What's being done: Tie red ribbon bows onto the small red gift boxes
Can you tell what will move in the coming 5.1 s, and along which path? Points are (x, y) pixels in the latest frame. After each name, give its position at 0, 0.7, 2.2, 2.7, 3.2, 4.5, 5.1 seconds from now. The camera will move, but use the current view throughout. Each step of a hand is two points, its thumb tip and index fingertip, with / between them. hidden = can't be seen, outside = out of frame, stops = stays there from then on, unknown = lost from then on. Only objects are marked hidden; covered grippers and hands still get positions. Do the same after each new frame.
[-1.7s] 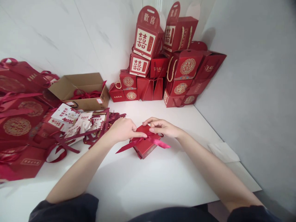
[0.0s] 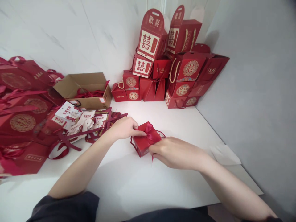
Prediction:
small red gift box with tied bow: (146, 140) (145, 138) hidden outside outside outside hidden
left hand: (146, 134)/(130, 133) (141, 150)/(142, 123) unknown
right hand: (157, 154)/(154, 160) (165, 136)/(166, 139) unknown

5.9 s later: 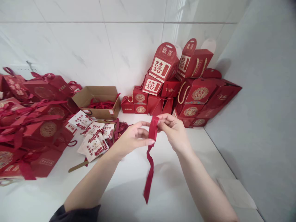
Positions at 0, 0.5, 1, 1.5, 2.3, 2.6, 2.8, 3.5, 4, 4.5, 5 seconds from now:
small red gift box with arched flaps: (164, 64) (164, 64) (164, 64) (164, 64) (157, 113) (155, 135) (154, 138) (154, 136) (155, 139) (151, 141) (151, 142)
red satin ribbon: (152, 139) (162, 134) (183, 141) (257, 137) (225, 141) (206, 144) (195, 144) (175, 155) (177, 155) (170, 156) (170, 157)
left hand: (154, 141)/(154, 126) (161, 152)/(160, 153) (160, 186)/(158, 185) (164, 168)/(168, 155) unknown
right hand: (157, 120)/(157, 120) (178, 109)/(172, 114) (217, 100)/(212, 102) outside (233, 106)/(232, 97) (194, 116)/(189, 115) (180, 125)/(175, 123) (164, 143)/(158, 140) (174, 124)/(176, 131) (165, 130)/(169, 135) (163, 133)/(168, 137)

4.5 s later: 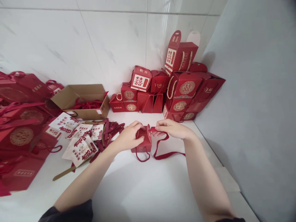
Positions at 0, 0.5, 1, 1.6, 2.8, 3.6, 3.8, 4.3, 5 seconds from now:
small red gift box with arched flaps: (142, 140) (142, 141) (142, 141) (141, 141) (147, 144) stops
right hand: (154, 128)/(158, 132) (152, 131)/(157, 135) (152, 131)/(156, 135) (151, 132)/(155, 137) (144, 131)/(143, 135) (143, 136)/(141, 139) (142, 136)/(140, 139) (141, 138)/(139, 141) (142, 132)/(146, 139)

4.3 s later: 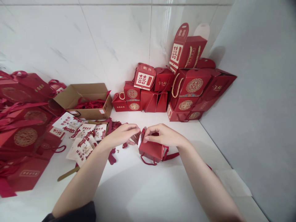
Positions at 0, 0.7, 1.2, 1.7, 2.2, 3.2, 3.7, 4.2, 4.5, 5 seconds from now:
red satin ribbon: (167, 157) (167, 156) (168, 156) (169, 156) (170, 157) (169, 157) (169, 157) (157, 145) (151, 139) (153, 139)
left hand: (142, 130)/(140, 134) (140, 142)/(140, 134) (139, 142)/(140, 134) (140, 144)/(141, 135) (140, 144)/(141, 136) (141, 136)/(139, 139) (140, 138)/(139, 140) unknown
right hand: (146, 139)/(144, 142) (147, 133)/(151, 140) (145, 133)/(149, 141) (144, 133)/(147, 141) (144, 136)/(145, 141) (144, 137)/(144, 140) (144, 137)/(144, 141) (155, 139)/(152, 140) (171, 127)/(167, 128) (168, 138)/(166, 151)

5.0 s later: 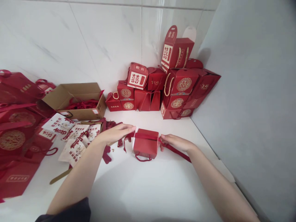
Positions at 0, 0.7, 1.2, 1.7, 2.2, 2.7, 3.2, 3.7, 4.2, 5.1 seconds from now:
small red gift box with arched flaps: (146, 144) (146, 144) (146, 144) (146, 144) (146, 144) (146, 144) (146, 144) (149, 147) (150, 148) (151, 150)
red satin ribbon: (147, 136) (146, 137) (147, 137) (161, 125) (147, 116) (149, 115) (151, 114) (155, 115) (158, 115) (160, 116)
left hand: (137, 130)/(136, 133) (119, 140)/(115, 144) (120, 131)/(118, 138) (143, 106)/(143, 93) (149, 106)/(146, 103) (153, 110)/(150, 107) (143, 130)/(153, 114) (145, 150)/(156, 126) (148, 152)/(152, 142) (151, 147)/(154, 135)
right hand: (161, 135)/(159, 148) (169, 137)/(171, 144) (181, 115)/(183, 118) (172, 100)/(171, 102) (150, 115)/(149, 115) (155, 110)/(156, 108) (162, 97)/(163, 100) (166, 92)/(167, 97) (169, 89)/(169, 95) (174, 84)/(174, 92)

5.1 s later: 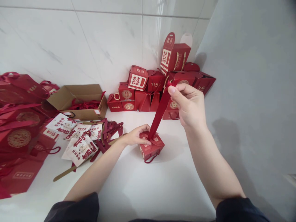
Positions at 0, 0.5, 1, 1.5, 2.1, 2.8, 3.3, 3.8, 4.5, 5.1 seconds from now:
red satin ribbon: (160, 113) (156, 113) (154, 115) (159, 113) (153, 133) (154, 133) (152, 139) (134, 153) (155, 137) (154, 141)
left hand: (152, 145)/(154, 134) (151, 142)/(152, 139) (153, 146)/(157, 141) (153, 142)/(156, 142) (153, 141)/(157, 140) (153, 141)/(156, 142) (153, 138)/(150, 144) unknown
right hand: (172, 86)/(171, 93) (159, 89)/(163, 97) (156, 92)/(159, 98) (167, 86)/(167, 91) (157, 136)/(154, 135) (158, 131)/(157, 134) (150, 150)/(149, 152) (138, 158)/(137, 155) (159, 137)/(163, 136) (159, 151)/(160, 153)

